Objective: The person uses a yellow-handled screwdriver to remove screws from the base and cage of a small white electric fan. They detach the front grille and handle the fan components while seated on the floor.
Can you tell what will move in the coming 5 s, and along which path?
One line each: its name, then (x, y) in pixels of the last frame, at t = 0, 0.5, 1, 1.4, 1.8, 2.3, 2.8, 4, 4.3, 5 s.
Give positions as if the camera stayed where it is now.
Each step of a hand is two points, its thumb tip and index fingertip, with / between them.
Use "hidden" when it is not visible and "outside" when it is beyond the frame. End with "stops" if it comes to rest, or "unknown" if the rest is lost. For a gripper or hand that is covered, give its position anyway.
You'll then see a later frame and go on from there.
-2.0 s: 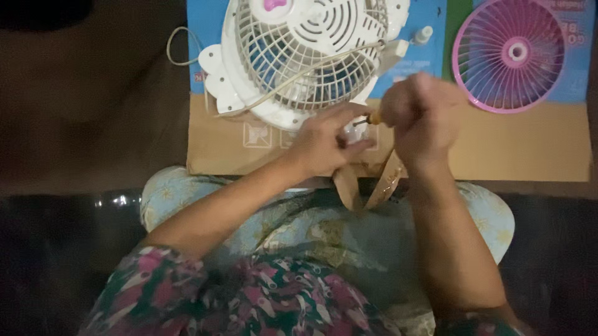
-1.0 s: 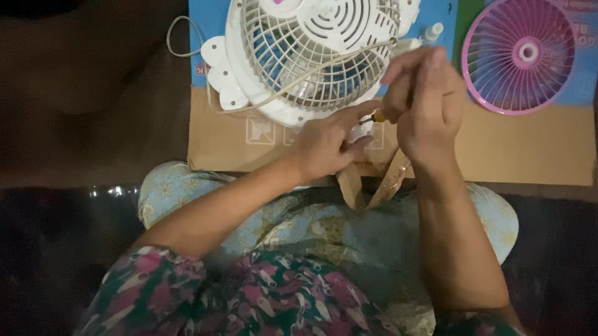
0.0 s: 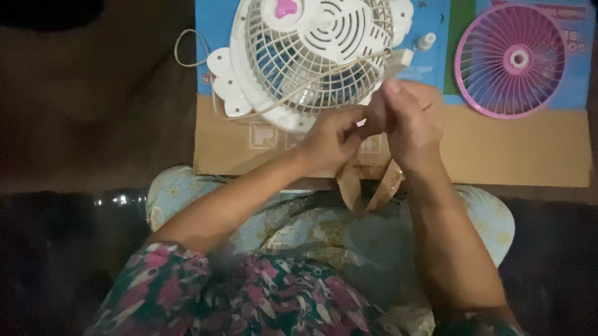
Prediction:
yellow-handled screwdriver: (376, 119) (373, 127) (378, 120) (378, 116) (372, 122) (374, 123) (373, 122) (383, 123) (378, 118) (424, 126)
left hand: (364, 129)/(381, 120) (366, 142)/(372, 130) (378, 132)/(381, 124) (379, 128)/(381, 115) (359, 136)/(374, 127) (373, 138)/(379, 125) (382, 131)/(373, 127) (393, 131)/(383, 115) (374, 132)/(385, 118) (348, 128)/(302, 78)
right hand: (400, 83)/(388, 122) (391, 90)/(381, 125) (410, 81)/(394, 120) (399, 87)/(379, 111) (394, 86)/(378, 120) (395, 91)/(390, 119) (389, 96)/(381, 126) (418, 80)/(393, 114) (410, 72)/(383, 110) (435, 46)/(413, 49)

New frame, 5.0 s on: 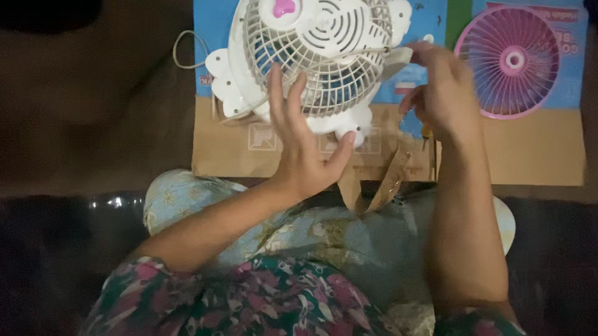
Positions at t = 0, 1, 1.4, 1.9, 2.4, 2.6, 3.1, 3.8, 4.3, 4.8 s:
small white electric fan with pink bow: (310, 56) (318, 48) (318, 45) (327, 40) (332, 36) stops
yellow-handled screwdriver: (426, 129) (452, 118) (435, 113) (407, 111) (397, 102) (398, 100) (405, 97) (412, 88) (408, 97) (394, 100)
left hand: (350, 130)/(303, 81) (315, 88)/(273, 28) (345, 113)/(338, 70) (345, 113)/(328, 75) (371, 156)/(374, 128) (387, 148)/(381, 93) (395, 105)/(405, 86) (402, 108)/(412, 87) (406, 109)/(416, 79) (395, 117)/(398, 93)
right hand: (437, 48)/(414, 52) (561, 57)/(490, 98) (567, 70)/(479, 104) (451, 41)/(409, 95) (432, 29)/(399, 76) (413, 38)/(390, 56) (417, 47)/(421, 21) (452, 53)/(406, 75) (444, 59)/(412, 83) (422, 59)/(401, 83)

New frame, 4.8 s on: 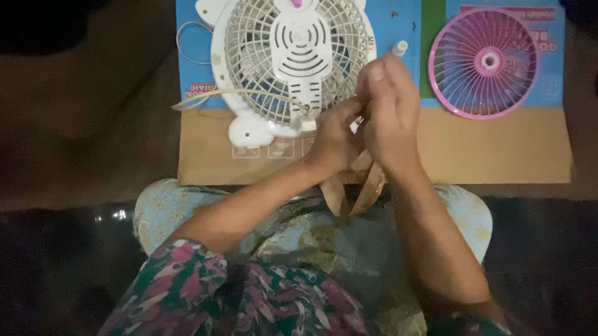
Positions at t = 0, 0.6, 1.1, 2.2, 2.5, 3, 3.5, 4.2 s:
yellow-handled screwdriver: (369, 110) (371, 111) (381, 102) (376, 108) (385, 113) (383, 108) (385, 105) (412, 103)
left hand: (374, 125)/(376, 102) (372, 124)/(382, 103) (377, 114)/(383, 105) (374, 118)/(379, 105) (386, 124)/(389, 109) (386, 112)/(387, 99) (379, 109)/(372, 94) (181, 23)/(183, 13)
right hand: (391, 72)/(375, 94) (397, 79)/(379, 98) (416, 45)/(392, 81) (394, 64)/(375, 84) (406, 78)/(385, 103) (427, 53)/(385, 86) (399, 53)/(380, 76) (412, 60)/(417, 71)

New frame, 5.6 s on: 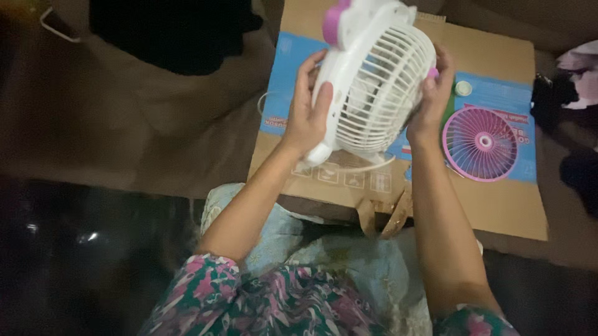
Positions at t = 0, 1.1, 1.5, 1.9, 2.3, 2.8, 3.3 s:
small white electric fan with pink bow: (372, 86) (375, 85) (376, 84) (377, 90) (374, 89) (382, 92) (381, 94)
left hand: (330, 86)/(323, 56) (378, 113)/(363, 77) (376, 106)/(368, 78) (377, 107)/(370, 82) (376, 105)/(369, 80) (397, 112)/(434, 43) (391, 112)/(430, 55)
right hand: (425, 79)/(436, 45) (441, 74)/(421, 52) (447, 83)/(440, 50) (383, 106)/(449, 56) (387, 109)/(446, 55) (392, 112)/(446, 52) (387, 116)/(442, 54)

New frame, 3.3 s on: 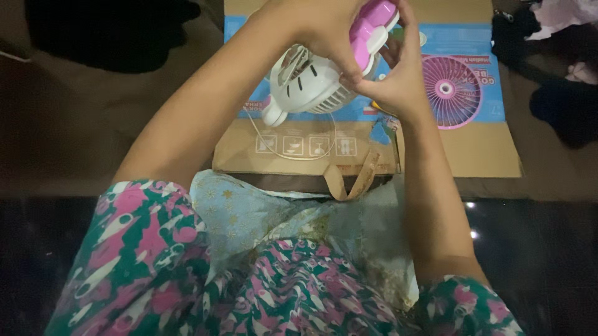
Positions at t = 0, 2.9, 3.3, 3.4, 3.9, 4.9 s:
small white electric fan with pink bow: (329, 60) hidden (277, 98) (285, 95) (305, 82) (309, 86)
light blue cloth with gold stars: (313, 220) (313, 220) (313, 220) (313, 220) (299, 226) (297, 226)
left hand: (349, 79)/(381, 5) (341, 192)/(340, 189) (342, 193)/(340, 191) (340, 194)/(339, 193) (312, 206)/(314, 208) (305, 181)/(301, 179)

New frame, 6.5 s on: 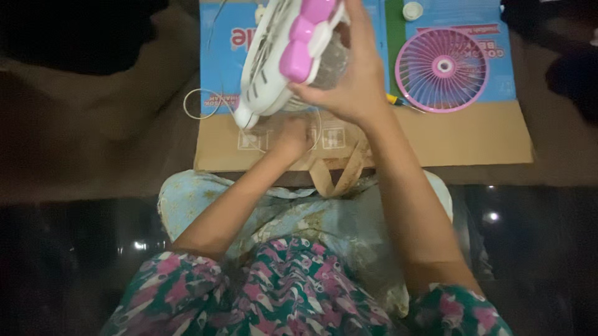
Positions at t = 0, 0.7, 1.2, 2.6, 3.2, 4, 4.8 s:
small white electric fan with pink bow: (292, 56) (287, 51) (294, 48) (319, 45) stops
left hand: (309, 135)/(305, 131) (338, 56)/(362, 43) (365, 150)/(364, 129) (350, 60)/(336, 18) (360, 27)/(341, 6) (328, 75)/outside (332, 74)/outside
right hand: (292, 84)/outside (288, 86)/outside (306, 83)/outside (322, 79)/outside (321, 79)/outside (323, 79)/outside (331, 72)/outside

